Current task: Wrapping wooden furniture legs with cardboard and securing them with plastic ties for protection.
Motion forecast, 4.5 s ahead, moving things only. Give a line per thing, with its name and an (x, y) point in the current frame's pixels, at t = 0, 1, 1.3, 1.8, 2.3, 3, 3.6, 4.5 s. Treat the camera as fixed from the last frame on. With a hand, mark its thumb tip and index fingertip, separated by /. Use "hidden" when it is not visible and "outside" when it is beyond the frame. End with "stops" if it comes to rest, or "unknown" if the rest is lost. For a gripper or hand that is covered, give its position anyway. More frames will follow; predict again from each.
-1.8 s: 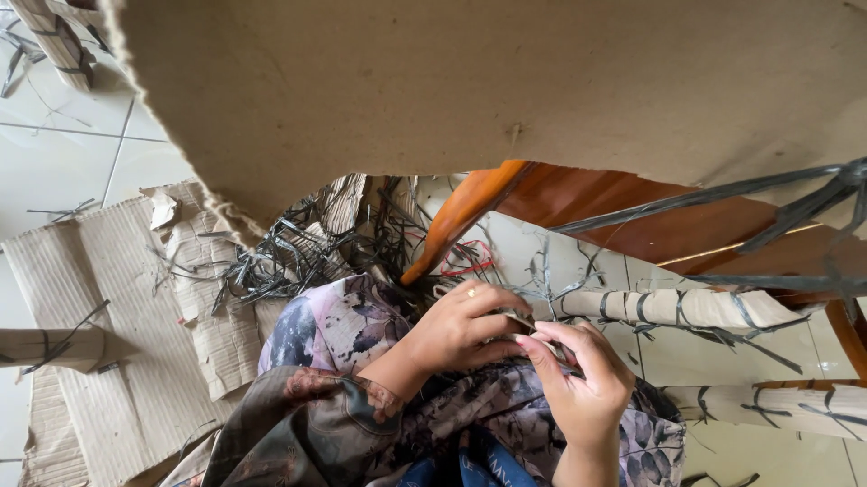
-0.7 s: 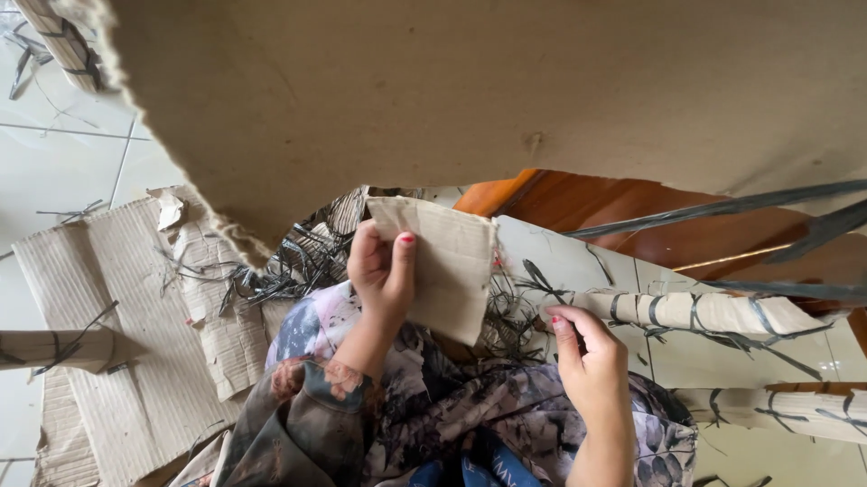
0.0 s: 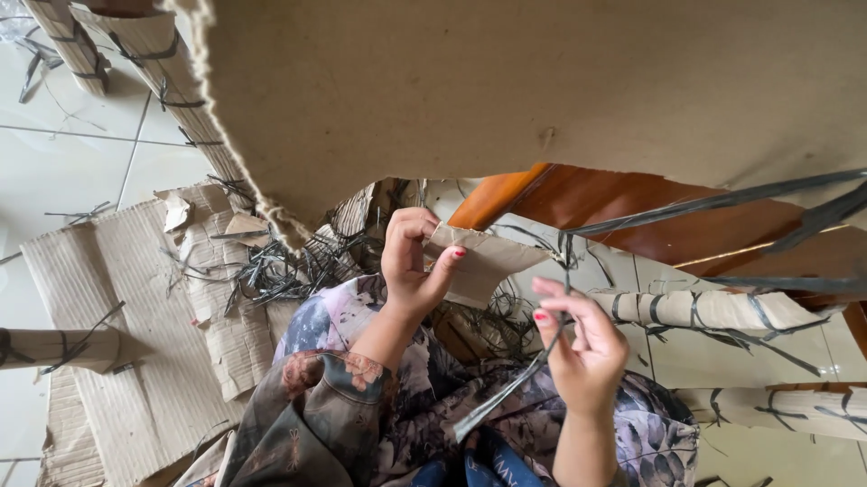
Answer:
small flat cardboard piece: (481, 264) (485, 264) (491, 268) (458, 276) (452, 249) (446, 242) (449, 236) (460, 236)
gray plastic tie: (531, 365) (614, 248) (571, 294) (522, 322) (488, 289) (477, 290) (485, 286) (453, 255)
left hand: (460, 247)/(439, 232) (455, 232)/(479, 182) (467, 214)/(451, 222) (440, 230)/(443, 229) (408, 233)/(424, 238) (390, 234)/(408, 236) (377, 256)/(360, 247) (459, 302)/(469, 297)
right hand: (534, 315)/(542, 304) (517, 212)/(509, 230) (516, 221)/(509, 235) (489, 250)/(467, 260) (425, 250)/(475, 272) (456, 216)/(476, 269) (469, 214)/(482, 266) (443, 248)/(462, 260)

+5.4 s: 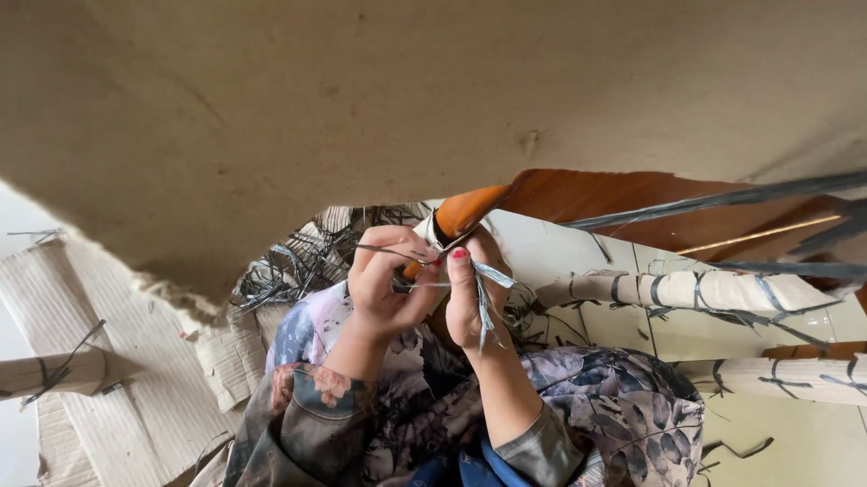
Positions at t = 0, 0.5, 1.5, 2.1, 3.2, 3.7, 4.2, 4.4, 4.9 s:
small flat cardboard piece: (436, 235) (430, 235) (438, 242) (435, 239) (447, 248) stops
gray plastic tie: (461, 264) (474, 282) (450, 278) (443, 287) (453, 278) stops
left hand: (437, 264)/(431, 253) (428, 253)/(432, 258) (419, 246)/(420, 251) (423, 250)/(424, 257) (429, 255)/(430, 261) stops
right hand: (455, 245)/(436, 223) (441, 252)/(425, 256) (433, 281)/(420, 291) (419, 289)/(426, 290) (412, 292)/(427, 303) (410, 289)/(424, 298) (415, 291)/(428, 297) (415, 290)/(427, 298) (407, 284)/(424, 296)

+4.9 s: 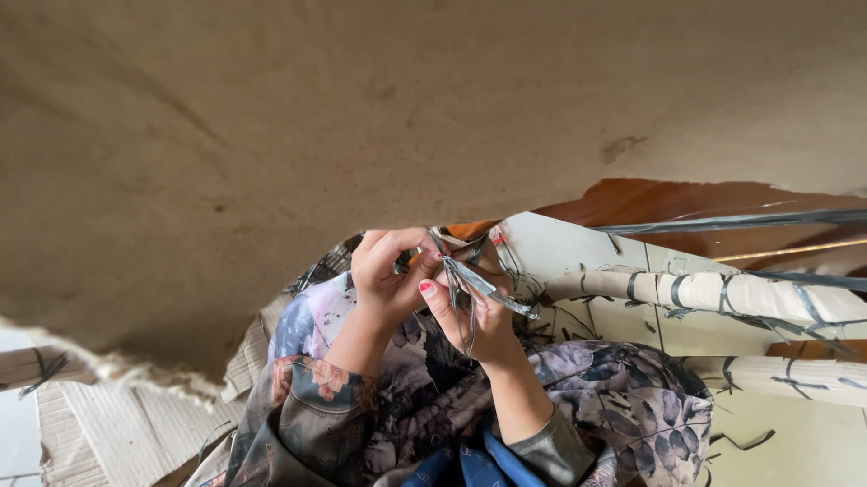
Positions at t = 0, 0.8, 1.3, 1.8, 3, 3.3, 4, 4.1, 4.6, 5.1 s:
small flat cardboard piece: (463, 246) (455, 245) (450, 240) (453, 249) (486, 251) stops
creased corrugated cardboard piece: hidden hidden hidden hidden (470, 337) (470, 337) (470, 337) (470, 337) (455, 294) (494, 289)
gray plastic tie: (461, 271) (447, 292) (463, 287) (469, 285) (440, 258) (412, 191) (425, 201) (441, 211) (472, 277) (552, 263)
left hand: (441, 249)/(431, 252) (440, 262)/(434, 276) (445, 263)/(448, 280) (447, 264)/(467, 272) (445, 240)/(444, 241) (419, 200)/(432, 205) (439, 206)/(445, 205) (434, 206)/(439, 200) (413, 221)/(418, 207) (434, 257)/(434, 238)
right hand: (416, 282)/(433, 294) (436, 275)/(438, 294) (448, 297)/(438, 293) (428, 314)/(423, 313) (522, 281)/(523, 302) (508, 275)/(503, 274) (495, 245)/(485, 241) (500, 253)/(487, 249) (460, 278)/(467, 268) (536, 261)/(537, 257)

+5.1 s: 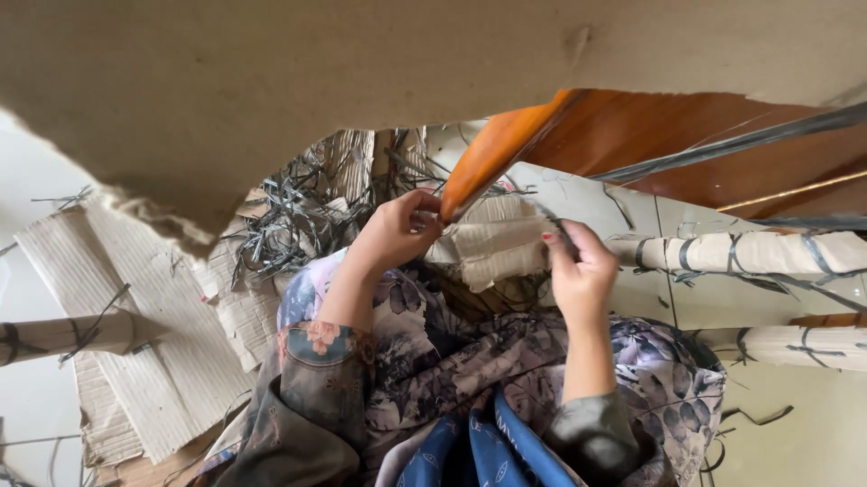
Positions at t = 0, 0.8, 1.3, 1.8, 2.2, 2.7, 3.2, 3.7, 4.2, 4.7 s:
creased corrugated cardboard piece: (494, 249) (507, 248) (504, 314) (509, 307) (509, 307) (509, 307) (509, 307) (509, 307) (541, 283) (547, 299)
gray plastic tie: (558, 233) (570, 229) (577, 215) (510, 260) (494, 256) (459, 251) (453, 268) (459, 267) (451, 263) (443, 260)
left hand: (441, 229)/(442, 212) (469, 269)/(472, 255) (470, 302)/(472, 259) (505, 252)/(497, 268) (465, 254)/(458, 274) (434, 250)/(434, 251) (449, 291)/(434, 265) (449, 292)/(440, 284) (439, 284)/(434, 288) (436, 293)/(433, 288)
right hand: (542, 230)/(543, 227) (537, 247)/(550, 243) (610, 235)/(578, 224) (527, 278)/(519, 290) (555, 273)/(542, 286) (548, 281)/(540, 279) (489, 291)/(481, 283) (466, 277)/(467, 261) (480, 274)/(473, 260) (462, 272)/(466, 248)

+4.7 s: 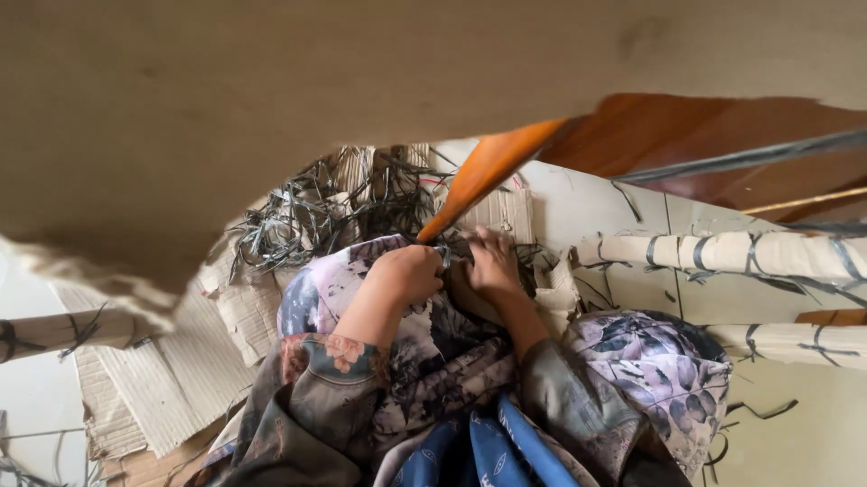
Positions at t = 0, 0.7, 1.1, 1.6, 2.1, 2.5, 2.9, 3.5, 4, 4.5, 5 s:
creased corrugated cardboard piece: (549, 295) (549, 295) (549, 295) (549, 295) (549, 295) (528, 290) (542, 294) hidden (413, 183) (408, 175) (425, 194)
gray plastic tie: (444, 253) (512, 238) (504, 289) (507, 317) (557, 274) (561, 293) (560, 314) hidden hidden hidden hidden
left hand: (438, 286)/(434, 281) (436, 279)/(443, 246) (491, 313)/(502, 270) (499, 312)/(499, 317) (471, 292)/(477, 285) (491, 310)/(501, 272) (524, 324)/(530, 274) (515, 285)/(509, 285) (486, 217)/(478, 225) (478, 188)/(472, 189) (488, 202)/(482, 205)
right hand: (463, 265)/(466, 240) (544, 251)/(544, 230) (547, 296)/(545, 284) (517, 323)/(511, 276) (566, 282)/(574, 282) (553, 307)/(563, 291) (564, 311)/(547, 302) (563, 278)/(565, 213) (550, 220)/(562, 200) (528, 191)/(534, 172) (540, 210)/(531, 184)

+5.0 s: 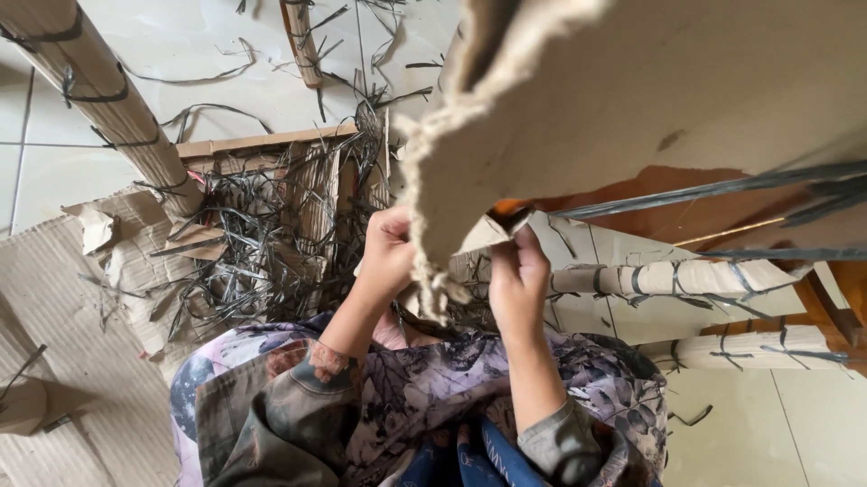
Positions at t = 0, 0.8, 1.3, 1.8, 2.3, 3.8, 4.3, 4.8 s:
creased corrugated cardboard piece: (477, 237) (456, 243) (447, 282) (493, 223) (490, 214) (423, 257) (462, 219) (424, 261)
gray plastic tie: hidden hidden hidden hidden (508, 225) (515, 220) (531, 265) (505, 261)
left hand: (449, 229)/(443, 232) (458, 216)/(441, 192) (455, 213)/(474, 213) (463, 248)/(462, 233) (468, 234)/(461, 226) (470, 236)/(459, 252) (485, 261)/(496, 242) (483, 265)/(477, 247)
right hand: (496, 238)/(488, 215) (464, 215)/(486, 197) (448, 208)/(465, 192) (463, 207)/(470, 197) (533, 220)/(514, 211) (490, 216)/(491, 218) (484, 301)/(472, 285) (501, 263)/(519, 233)

